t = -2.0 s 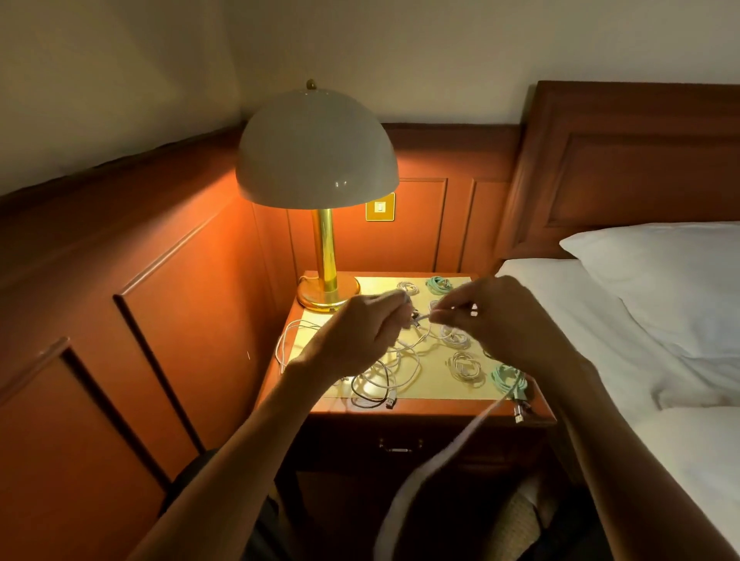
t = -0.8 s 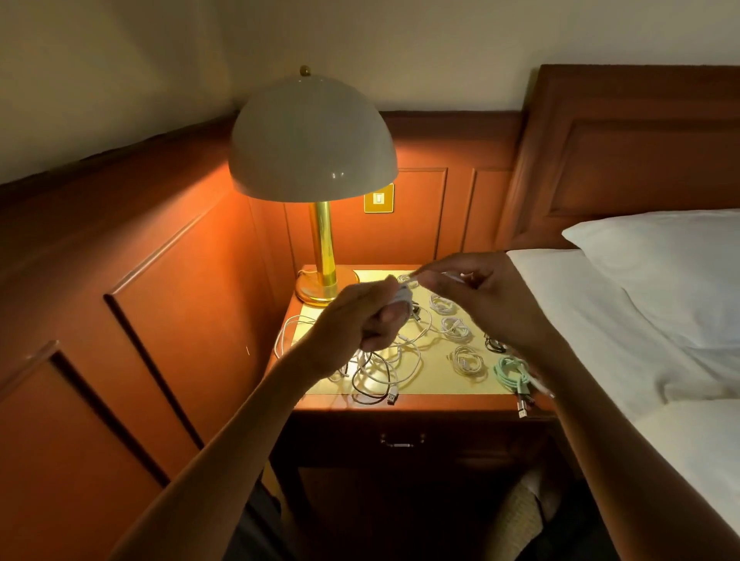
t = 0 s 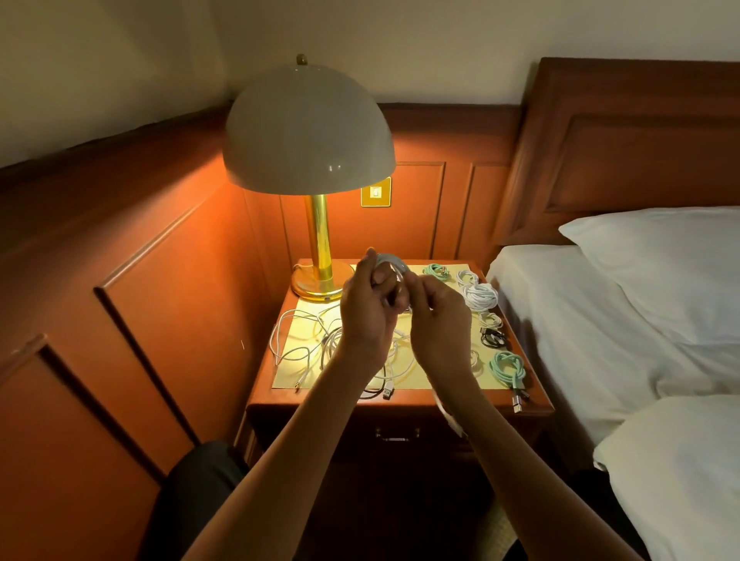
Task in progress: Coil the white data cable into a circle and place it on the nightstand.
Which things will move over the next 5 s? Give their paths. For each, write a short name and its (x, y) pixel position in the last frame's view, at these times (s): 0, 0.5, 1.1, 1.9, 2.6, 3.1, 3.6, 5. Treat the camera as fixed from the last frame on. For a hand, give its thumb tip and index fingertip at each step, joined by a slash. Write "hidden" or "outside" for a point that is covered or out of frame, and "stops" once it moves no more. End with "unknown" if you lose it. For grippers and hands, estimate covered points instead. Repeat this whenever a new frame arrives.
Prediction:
white data cable: (392, 265) (412, 311) (407, 298) (412, 320) (410, 281) (410, 295) (414, 302) (409, 292)
left hand: (374, 254)/(383, 284) (395, 278)/(399, 306) (386, 279)/(402, 308) (398, 289)/(408, 317) (399, 251)/(402, 260) (399, 270)/(406, 284) (404, 273)/(412, 285) (392, 260)/(404, 288)
right hand: (412, 275)/(403, 304) (406, 279)/(415, 295) (414, 282)/(420, 317) (417, 285)/(418, 286) (418, 265)/(406, 279) (398, 294)/(419, 264) (456, 257)/(440, 260) (419, 292)/(410, 285)

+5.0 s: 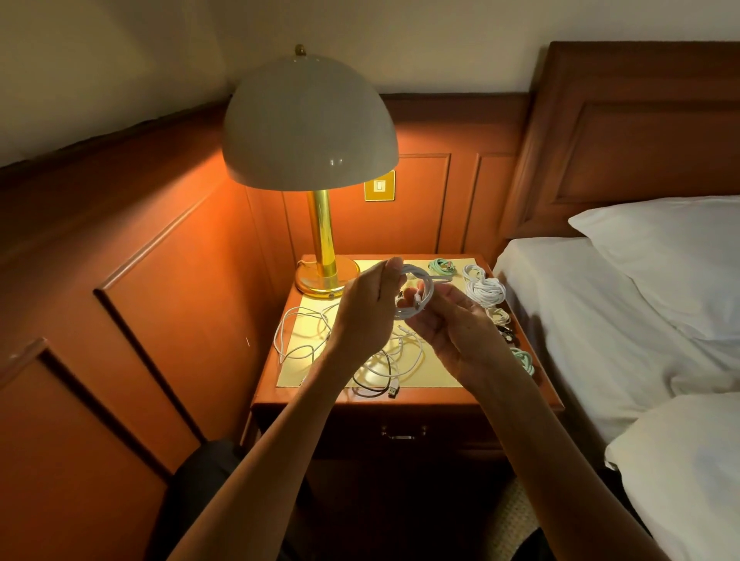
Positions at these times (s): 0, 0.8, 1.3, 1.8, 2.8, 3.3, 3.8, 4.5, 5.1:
white data cable: (413, 290) (388, 288) (417, 293) (416, 293) (414, 310) (405, 311) (395, 321) (418, 332) (468, 319)
left hand: (396, 258)/(408, 287) (370, 249)/(383, 278) (393, 277)/(410, 294) (389, 266)/(401, 295) (417, 280)/(400, 309) (410, 276)/(400, 309) (396, 307)/(399, 317) (415, 298)/(417, 325) (436, 290)/(440, 323)
right hand: (423, 291)/(414, 283) (402, 341)/(394, 340) (431, 315)/(428, 311) (418, 306)/(407, 293) (420, 335)/(418, 337) (409, 330)/(399, 342) (401, 325)/(396, 358) (426, 347)/(447, 311) (445, 341)/(458, 303)

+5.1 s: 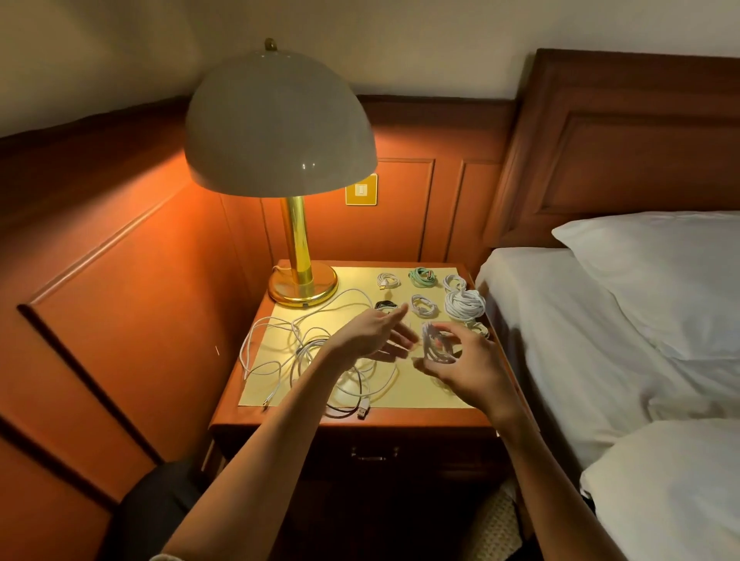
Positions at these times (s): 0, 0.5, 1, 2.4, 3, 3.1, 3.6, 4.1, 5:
white data cable: (438, 344) (472, 335) (395, 328) (393, 347) stops
white data cable: (379, 375) (394, 328) (328, 312) (354, 261) (360, 270) (364, 261) (350, 244) (360, 297) (337, 264)
left hand: (409, 308)/(413, 342) (403, 332)/(401, 335) (328, 301)/(332, 300) (331, 306)/(338, 321) (356, 287)/(370, 304) (347, 281)/(366, 299) (316, 271)/(328, 291) (373, 315)/(355, 247) (362, 239)/(365, 259)
right hand: (416, 364)/(432, 322) (440, 346)/(459, 317) (399, 347)/(404, 337) (378, 210)/(377, 217) (384, 205)/(378, 206) (388, 217)/(383, 220) (411, 182)/(401, 190) (384, 209)/(380, 215) (354, 233)/(356, 224)

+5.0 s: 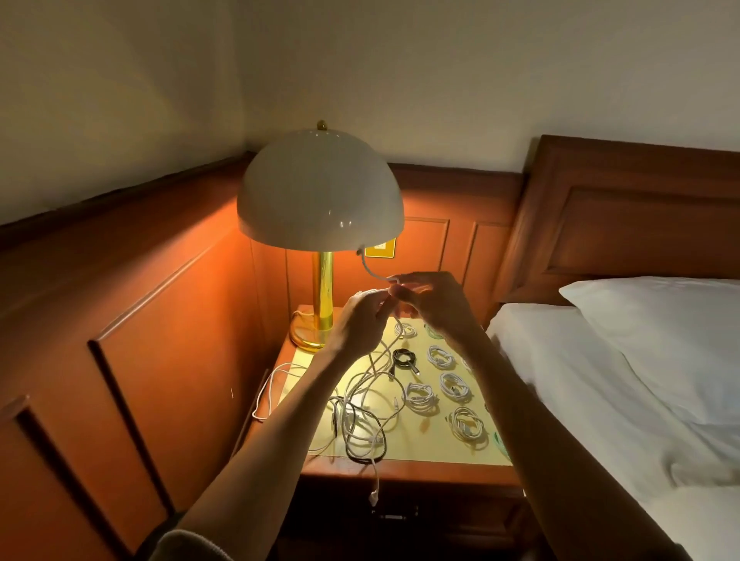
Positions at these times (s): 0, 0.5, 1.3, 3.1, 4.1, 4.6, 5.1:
white data cable: (393, 318) (407, 291) (380, 292) (413, 292) (458, 241) (420, 345) (394, 389)
left hand: (398, 293)/(398, 311) (376, 318)/(380, 319) (381, 293)/(392, 324) (388, 305)/(388, 316) (377, 278)/(388, 275) (396, 280)/(416, 239) (368, 292)/(371, 319)
right hand: (394, 288)/(394, 280) (440, 196)/(433, 196) (406, 241)/(404, 240) (383, 297)/(379, 295) (430, 219)/(414, 230) (402, 340)/(406, 355) (445, 423)/(401, 365)

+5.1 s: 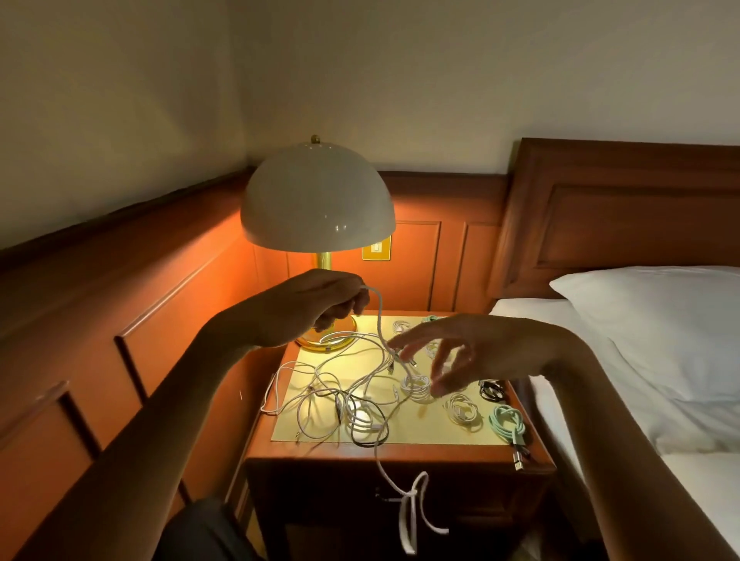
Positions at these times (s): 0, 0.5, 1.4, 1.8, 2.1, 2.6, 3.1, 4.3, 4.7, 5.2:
white data cable: (385, 364) (409, 311) (404, 347) (387, 343) (399, 362) (361, 317) (373, 331) (404, 332) (404, 360) (407, 365)
left hand: (358, 279)/(362, 305) (389, 344)/(431, 364) (398, 347)/(416, 372) (387, 317)/(396, 311) (392, 363)/(402, 384) (361, 293)/(373, 295) (368, 309)/(390, 308) (406, 334)/(407, 343) (404, 346)/(405, 377) (404, 337)/(411, 366)
right hand: (427, 387)/(389, 341) (423, 293)/(423, 303) (418, 332)/(410, 337) (394, 363)/(384, 374) (411, 341)/(409, 341) (381, 370)/(371, 372) (408, 349)/(391, 349) (404, 359)/(403, 354) (411, 361)/(405, 335) (415, 348)/(409, 353)

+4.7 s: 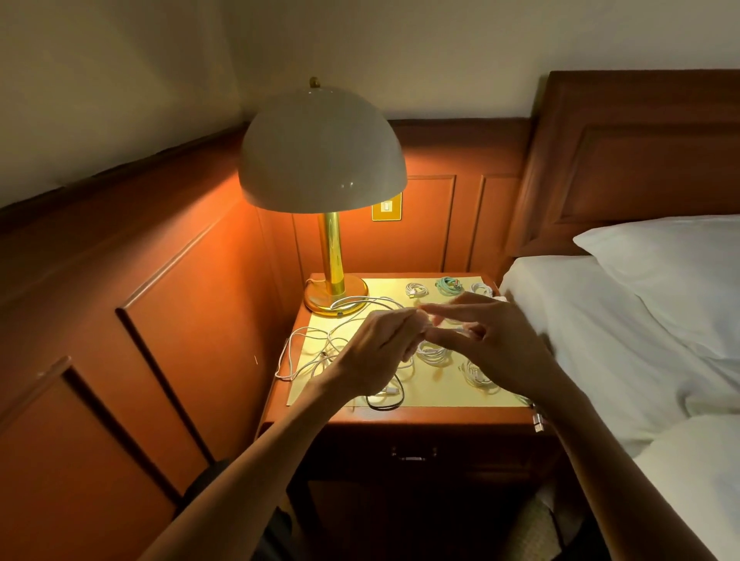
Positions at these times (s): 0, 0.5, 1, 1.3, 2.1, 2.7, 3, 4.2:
white data cable: (421, 326) (424, 331) (442, 353) (432, 312) (419, 320) (412, 311) (405, 308) (406, 314)
left hand: (420, 311)/(422, 344) (420, 302)/(428, 332) (437, 322)/(429, 349) (425, 284)/(424, 304) (413, 295)/(419, 322) (403, 281)/(415, 302) (391, 277)/(406, 307) (393, 287)/(398, 301)
right hand: (428, 328)/(421, 299) (432, 313)/(426, 318) (453, 311)/(453, 304) (440, 305)/(426, 302) (410, 322)/(426, 310) (444, 286)/(439, 288) (447, 302)/(440, 296) (420, 313)/(403, 313)

